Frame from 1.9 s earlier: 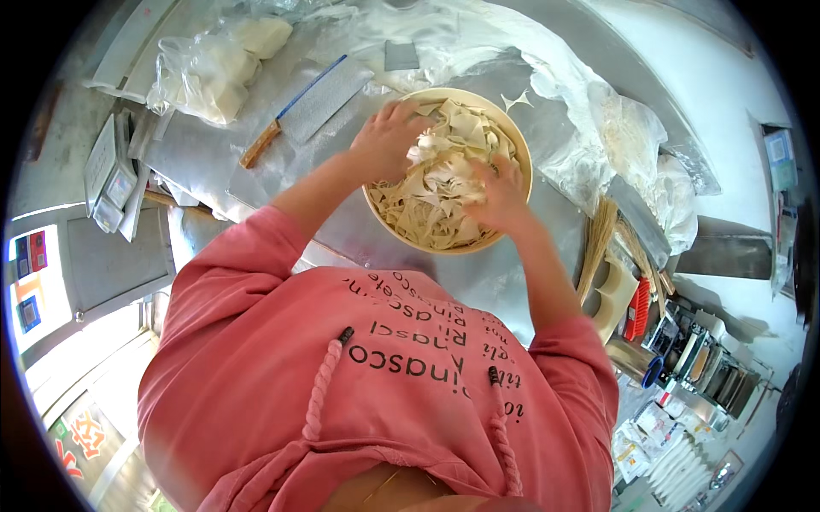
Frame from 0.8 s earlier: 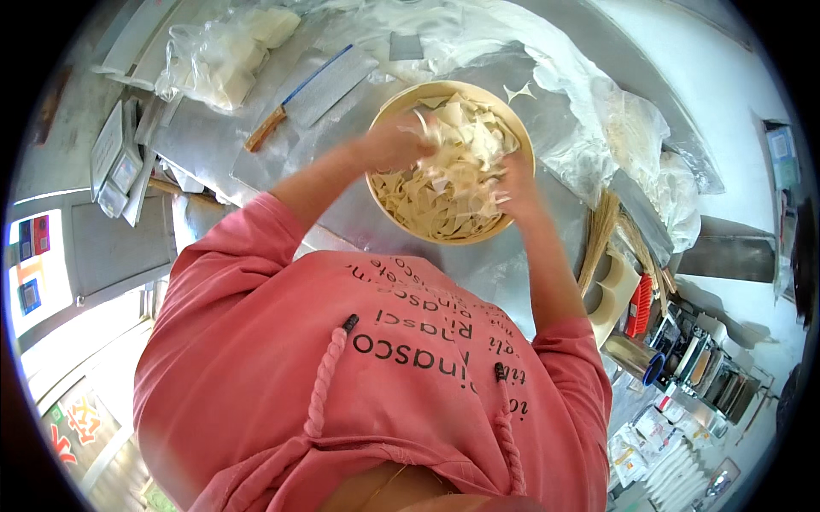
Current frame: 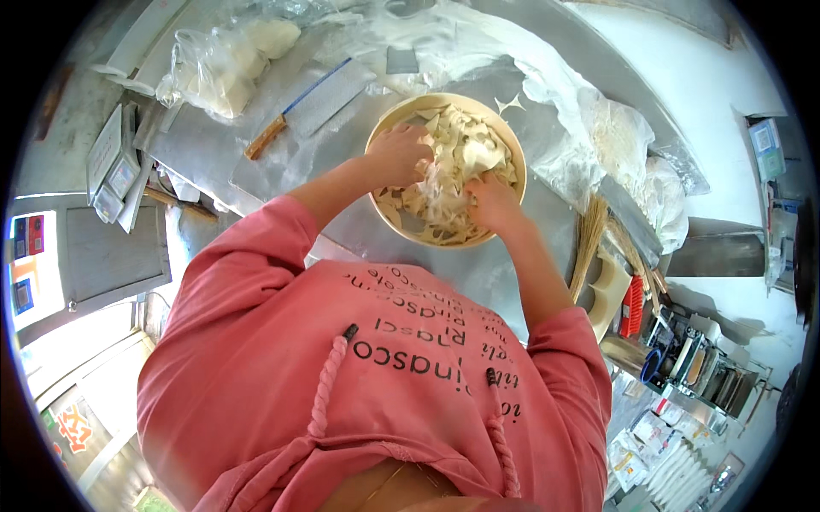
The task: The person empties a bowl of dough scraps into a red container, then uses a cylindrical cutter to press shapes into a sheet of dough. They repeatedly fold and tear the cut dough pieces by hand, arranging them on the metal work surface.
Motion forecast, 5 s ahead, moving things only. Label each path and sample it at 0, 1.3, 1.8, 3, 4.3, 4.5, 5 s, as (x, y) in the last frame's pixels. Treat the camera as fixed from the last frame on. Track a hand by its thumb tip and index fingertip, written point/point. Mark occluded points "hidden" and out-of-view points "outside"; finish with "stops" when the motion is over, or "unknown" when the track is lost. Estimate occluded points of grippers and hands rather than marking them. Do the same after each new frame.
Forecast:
round wooden sieve bowl: (446, 170) (440, 159) (529, 186) (487, 241) (304, 298) (314, 303) (429, 383)
heap of small dough scraps: (451, 169) (445, 162) (535, 162) (516, 224) (335, 258) (330, 228) (330, 228)
left hand: (421, 168)/(427, 141) (367, 169)/(373, 163) (316, 79)/(348, 88) (268, 83)/(312, 87) (264, 261)/(280, 269) (270, 268)/(286, 277) (353, 338)/(382, 305)
right hand: (472, 194)/(471, 178) (513, 183)/(511, 176) (590, 219)/(576, 210) (521, 301)/(518, 282) (348, 301)/(348, 310) (358, 300)/(362, 311) (482, 465)/(473, 438)

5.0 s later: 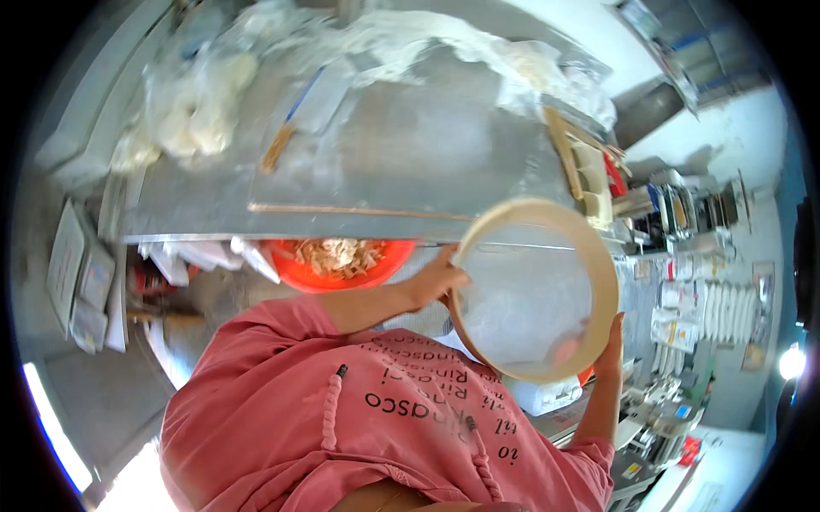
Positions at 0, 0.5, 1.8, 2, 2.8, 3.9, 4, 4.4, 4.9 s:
round wooden sieve bowl: (533, 291) (421, 51) stops
straw hand broom: (562, 151) (562, 151) (601, 185) (587, 168) (537, 118) stops
wide stack of scalloped dough sheets: (592, 177) (592, 177) (584, 180) (571, 169) (428, 125) (411, 133) (411, 129) (435, 121) (435, 121)
left hand: (468, 278)/(461, 249) (386, 45)/(383, 54) (570, 164)/(558, 160) (549, 160)/(533, 150) (386, 131)/(382, 108) (392, 162)/(390, 136) (394, 166)/(392, 143) (416, 153)/(421, 125) (502, 166)/(496, 157)
right hand: (617, 318)/(590, 313) (535, 204)/(547, 194) (591, 217)/(592, 222) (582, 209)/(585, 210) (464, 133)/(459, 117) (430, 160)/(414, 140) (430, 161)/(415, 141) (452, 157)/(446, 139) (529, 173)/(519, 164)

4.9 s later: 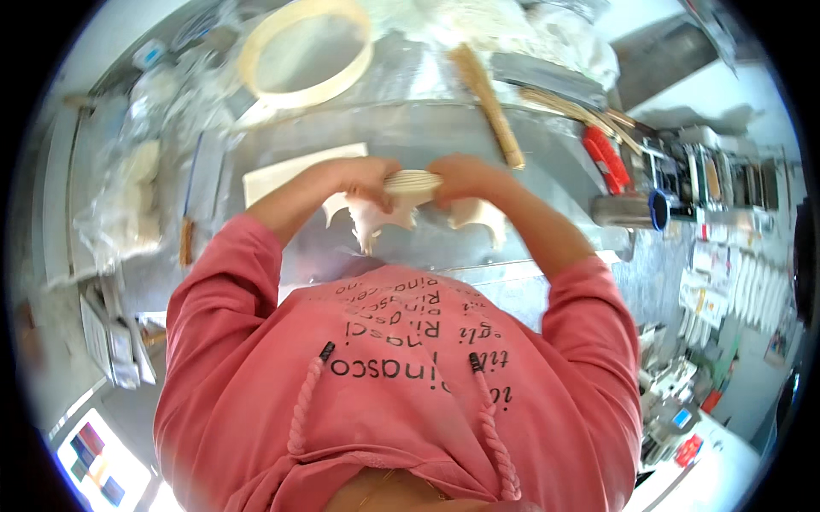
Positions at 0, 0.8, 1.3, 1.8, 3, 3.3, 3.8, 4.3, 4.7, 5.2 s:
steel cylindrical cutter with blue rim: (630, 211) (630, 211) (630, 211) (630, 211) (630, 211) (630, 211) (620, 208) (389, 171) (350, 171) (353, 173)
wide stack of scalloped dough sheets: (295, 177) (295, 177) (295, 177) (302, 189) (374, 175) (375, 176) (369, 181) (360, 172) stops
torn stack of dough with trailing thread: (378, 211) (405, 194) (228, 190) (219, 176) stops
torn stack of dough offcuts: (475, 215) (462, 178) stops
left hand: (392, 215)/(400, 187) (415, 176)/(409, 166) (236, 141)/(232, 148) (285, 182)/(281, 164) (366, 210)/(363, 178) (367, 216)/(364, 181) (399, 216)/(400, 180) (378, 232)/(379, 208) (376, 229)/(378, 208) (384, 232)/(384, 210)
right hand: (442, 208)/(436, 189) (454, 137)/(458, 135) (461, 154)/(484, 140) (367, 174)/(380, 161) (404, 174)/(411, 172) (422, 179)/(430, 169) (634, 198)/(652, 180) (429, 179)/(418, 110) (369, 179)/(349, 134) (370, 181)/(353, 144)

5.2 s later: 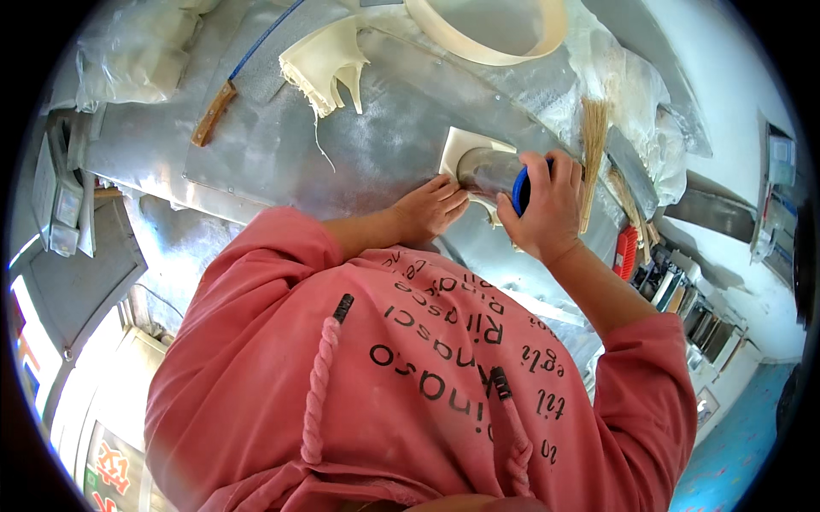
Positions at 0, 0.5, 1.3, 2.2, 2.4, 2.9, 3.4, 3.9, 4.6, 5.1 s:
steel cylindrical cutter with blue rim: (497, 175) (579, 234) (611, 282) (615, 289) stops
wide stack of scalloped dough sheets: (464, 151) (474, 166) (388, 111) (371, 104) stops
torn stack of dough offcuts: (551, 228) (551, 228) (551, 228) (481, 160) (481, 161) (471, 127) (470, 140) stops
folded stack of dough offcuts: hidden hidden hidden (471, 119) (432, 99) (422, 109) stops
thin scalloped dough piece: hidden hidden hidden hidden hidden hidden (516, 176) (512, 189) (526, 207) (524, 208)
thin scalloped dough piece: hidden hidden hidden hidden hidden hidden hidden hidden (476, 150) (491, 184)
left hand: (451, 220)/(466, 202) (453, 186)/(461, 166) (378, 86)/(378, 58) (455, 126)/(437, 90) (421, 106)/(404, 66) (458, 124)/(435, 108) (494, 153)/(489, 153) (499, 184)/(499, 183) (480, 158)/(471, 159) (500, 180)/(497, 170)
right hand: (508, 196)/(525, 158) (613, 259)/(644, 222) (616, 261)/(640, 255) (483, 172)/(512, 163) (482, 170)/(506, 156) (459, 142)/(463, 134) (496, 164)/(495, 168) (500, 185)/(491, 190) (539, 212)/(542, 203) (520, 228)/(521, 230)

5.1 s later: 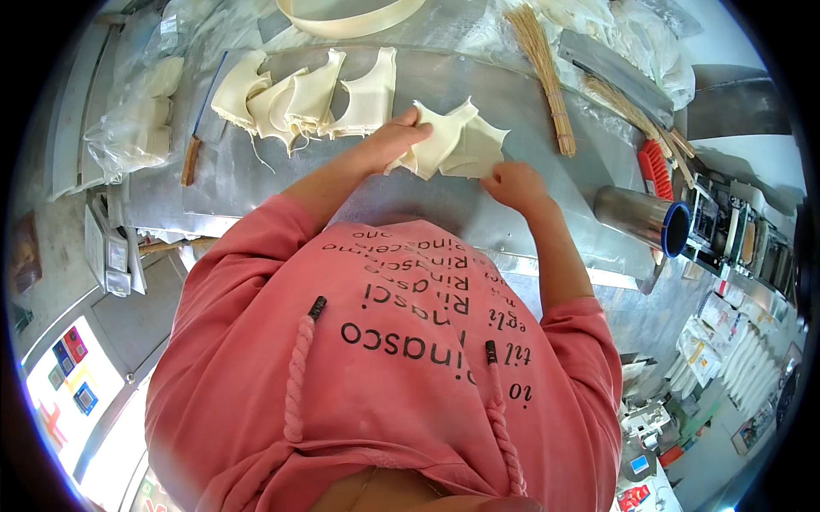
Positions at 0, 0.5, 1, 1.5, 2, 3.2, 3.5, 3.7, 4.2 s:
thin scalloped dough piece: (477, 148) (444, 150) (445, 156) (444, 170) stops
thin scalloped dough piece: (432, 137) (402, 158) (416, 117) (426, 122) (432, 144) (466, 150) (465, 145) (467, 146) (452, 160)
left hand: (434, 127)/(438, 121) (400, 150)/(400, 145) (413, 98)/(415, 102) (427, 110)/(433, 107) (428, 135)/(435, 122) (449, 151)/(432, 135) (447, 144)/(430, 134) (448, 147)/(431, 141) (432, 98)/(419, 85)
right hand: (497, 177)/(501, 179) (455, 143)/(466, 105) (457, 103)/(470, 91) (450, 123)/(453, 126) (459, 122)/(454, 128) (491, 137)/(501, 140) (491, 137)/(501, 134) (493, 143)/(505, 136) (454, 114)/(452, 118)

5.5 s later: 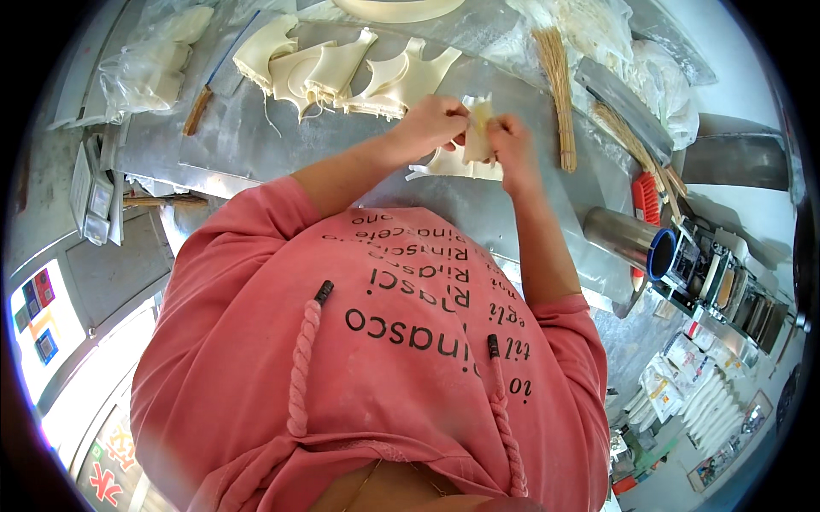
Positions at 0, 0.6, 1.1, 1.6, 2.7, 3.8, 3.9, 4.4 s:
thin scalloped dough piece: (478, 129) (479, 141) (456, 144) (459, 150) (459, 150) hidden hidden hidden
thin scalloped dough piece: (424, 78) (424, 78) (424, 78) (418, 57) (453, 84) (473, 141) (474, 141) (485, 140)
left hand: (466, 124)/(466, 129) (455, 167)/(458, 154) (431, 116)/(425, 105) (418, 86)/(406, 80) (449, 93)/(451, 100) (424, 164)/(421, 152) (425, 165)/(420, 154) (450, 153)/(438, 150)
right hand: (486, 123)/(485, 132) (503, 152)/(512, 154) (475, 148)/(482, 120) (467, 126)/(475, 102) (472, 95)/(468, 106) (498, 163)/(510, 152) (490, 174)/(500, 156) (472, 179)/(485, 158)

